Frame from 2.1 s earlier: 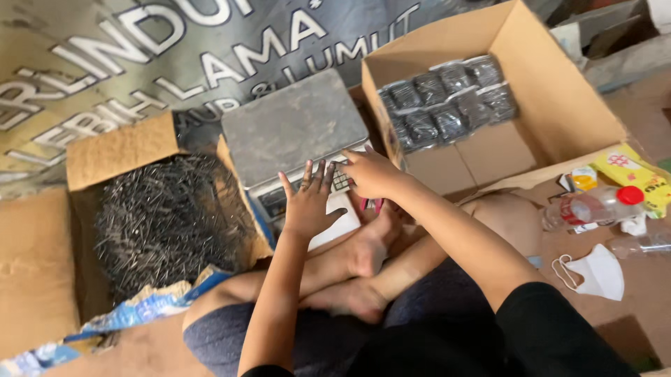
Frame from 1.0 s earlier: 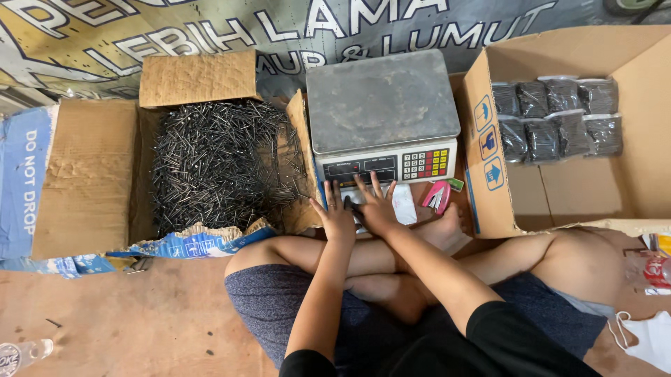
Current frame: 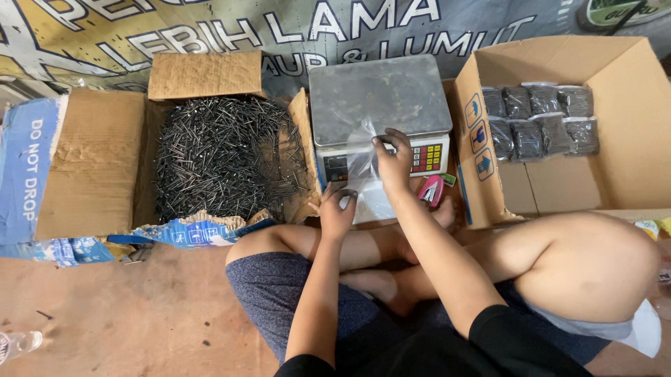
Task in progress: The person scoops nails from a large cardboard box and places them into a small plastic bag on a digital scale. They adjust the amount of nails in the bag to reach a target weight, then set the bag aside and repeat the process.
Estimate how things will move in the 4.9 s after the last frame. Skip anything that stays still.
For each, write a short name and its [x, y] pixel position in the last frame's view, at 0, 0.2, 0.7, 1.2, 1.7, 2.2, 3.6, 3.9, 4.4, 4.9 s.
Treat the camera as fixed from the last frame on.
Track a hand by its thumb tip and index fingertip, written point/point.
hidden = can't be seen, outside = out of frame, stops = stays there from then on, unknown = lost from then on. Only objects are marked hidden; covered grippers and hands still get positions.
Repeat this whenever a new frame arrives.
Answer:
small clear plastic bag: [361, 159] [349, 162] [335, 148] [334, 167] [347, 166] [342, 172] [336, 176] [344, 175] [345, 172] [338, 167]
left hand: [359, 197]/[359, 197] [345, 188]/[341, 191] [355, 177]/[340, 181] [323, 174]/[325, 169] [330, 164]/[328, 171] [330, 155]/[333, 160] [326, 158]/[328, 158] [337, 160]/[334, 152] [340, 160]/[340, 158] [334, 161]/[335, 160]
right hand: [373, 138]/[376, 139] [348, 153]/[359, 135] [347, 175]/[346, 168] [347, 159]/[341, 156] [351, 150]/[345, 140] [342, 144]/[348, 132] [347, 170]/[346, 171] [354, 168]/[353, 158] [352, 168]/[348, 152] [350, 156]/[344, 151]

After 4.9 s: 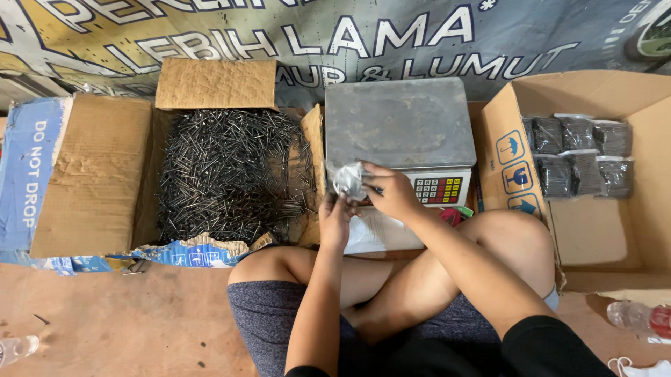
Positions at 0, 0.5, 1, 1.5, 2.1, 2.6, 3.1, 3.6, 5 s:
small clear plastic bag: [348, 181] [352, 180] [350, 177] [355, 197] [356, 199] [381, 192] [388, 158] [392, 129] [394, 114]
left hand: [345, 193]/[346, 192] [342, 195]/[338, 190] [341, 189]/[341, 188] [331, 191]/[327, 186] [321, 190]/[316, 189] [377, 211]/[389, 209] [385, 186]/[389, 184] [377, 148]/[381, 147] [382, 120]/[391, 123]
right hand: [364, 190]/[357, 185] [363, 189]/[361, 172] [370, 201]/[371, 185] [378, 220]/[378, 203] [388, 216]/[376, 199] [398, 198]/[395, 195] [413, 161]/[410, 164] [416, 145]/[405, 142] [417, 116]/[408, 118]

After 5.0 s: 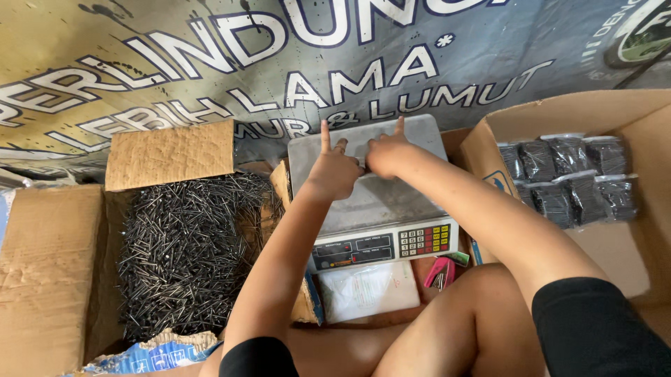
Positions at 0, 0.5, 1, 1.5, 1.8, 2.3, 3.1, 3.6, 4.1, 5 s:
small clear plastic bag: [364, 165] [365, 163] [367, 170] [374, 171] [374, 171] [341, 172] [367, 192] stops
left hand: [348, 182]/[360, 181] [352, 184]/[359, 182] [360, 186]/[360, 184] [368, 193]/[373, 183] [364, 199]/[371, 182] [306, 249]/[294, 210] [256, 305]/[223, 257] [259, 308]/[235, 261] [257, 310]/[236, 264] [261, 285]/[217, 246]
right hand: [386, 171]/[378, 171] [380, 162]/[378, 164] [382, 171]/[380, 173] [387, 176]/[383, 169] [379, 179]/[375, 172] [332, 191]/[327, 179] [270, 294]/[264, 275] [257, 285]/[254, 278] [259, 291]/[253, 271] [223, 265]/[242, 264]

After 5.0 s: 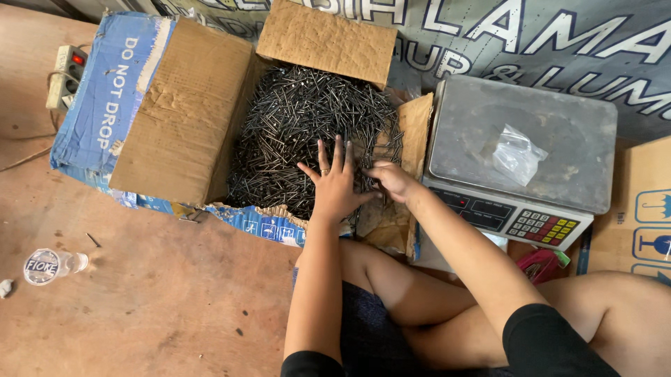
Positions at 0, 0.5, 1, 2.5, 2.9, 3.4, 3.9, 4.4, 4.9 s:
small clear plastic bag: [517, 155] [517, 155] [517, 155] [517, 155] [517, 155] [517, 155] [517, 155] [524, 154] [546, 140]
handful of dark nails: [369, 180] [366, 182] [368, 181] [372, 180] [373, 180] [407, 174] [544, 118] [562, 126] [580, 120]
left hand: [375, 203]/[350, 149] [372, 205]/[366, 161] [376, 201]/[375, 159] [377, 203]/[371, 163] [385, 202]/[381, 157] [399, 227]/[383, 160] [520, 146]/[534, 129] [517, 172]/[528, 174] [550, 137]/[551, 137]
right hand: [354, 169]/[372, 176] [357, 184]/[352, 176] [359, 188]/[351, 179] [364, 183]/[356, 178] [361, 183]/[354, 179] [396, 193]/[409, 187] [525, 132]/[545, 138] [549, 138]/[559, 148] [562, 132]/[564, 143]

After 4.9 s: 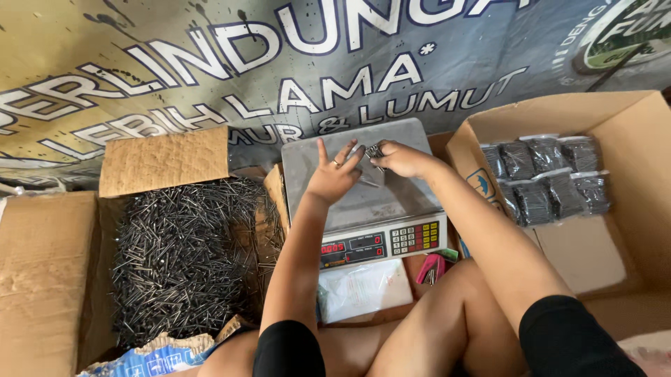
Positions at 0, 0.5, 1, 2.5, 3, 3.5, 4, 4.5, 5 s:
small clear plastic bag: [370, 172] [368, 174] [362, 184] [353, 192] [352, 197] [353, 193] [349, 196] [351, 194] [355, 196]
handful of dark nails: [374, 153] [369, 161] [358, 172] [358, 184] [354, 190] [355, 188] [353, 190] [352, 188] [358, 188]
left hand: [363, 172]/[364, 173] [362, 186]/[363, 178] [357, 195]/[363, 192] [342, 198]/[339, 195] [342, 203]/[340, 201] [343, 200]/[344, 197] [342, 199]/[341, 198] [341, 199]/[341, 196] [346, 213]/[352, 194]
right hand: [364, 168]/[377, 172] [361, 174]/[370, 170] [357, 185]/[360, 179] [367, 197]/[366, 185] [360, 205]/[356, 194] [358, 197]/[359, 190] [355, 206]/[357, 193] [354, 197]/[353, 187] [374, 195]/[368, 187]

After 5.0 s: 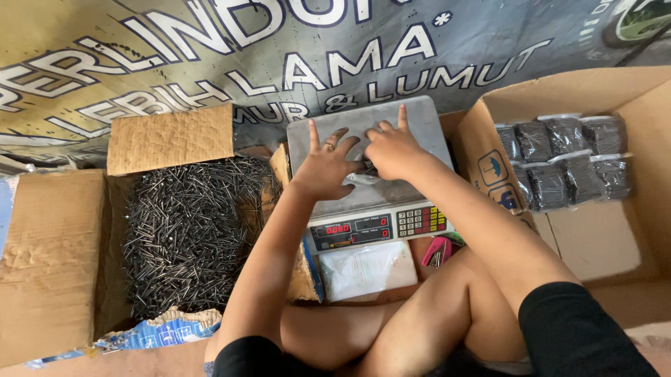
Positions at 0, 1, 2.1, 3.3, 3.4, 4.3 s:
small clear plastic bag: [363, 176] [370, 173] [369, 166] [376, 161] [374, 163] [370, 162]
left hand: [353, 193]/[360, 173] [363, 174]/[362, 168] [361, 169]/[359, 167] [366, 171]/[362, 165] [364, 169]/[360, 163] [358, 166]/[356, 160]
right hand: [382, 175]/[376, 167] [383, 166]/[375, 154] [381, 159]/[374, 154] [392, 162]/[388, 151] [386, 162]/[382, 154] [384, 161]/[377, 147]

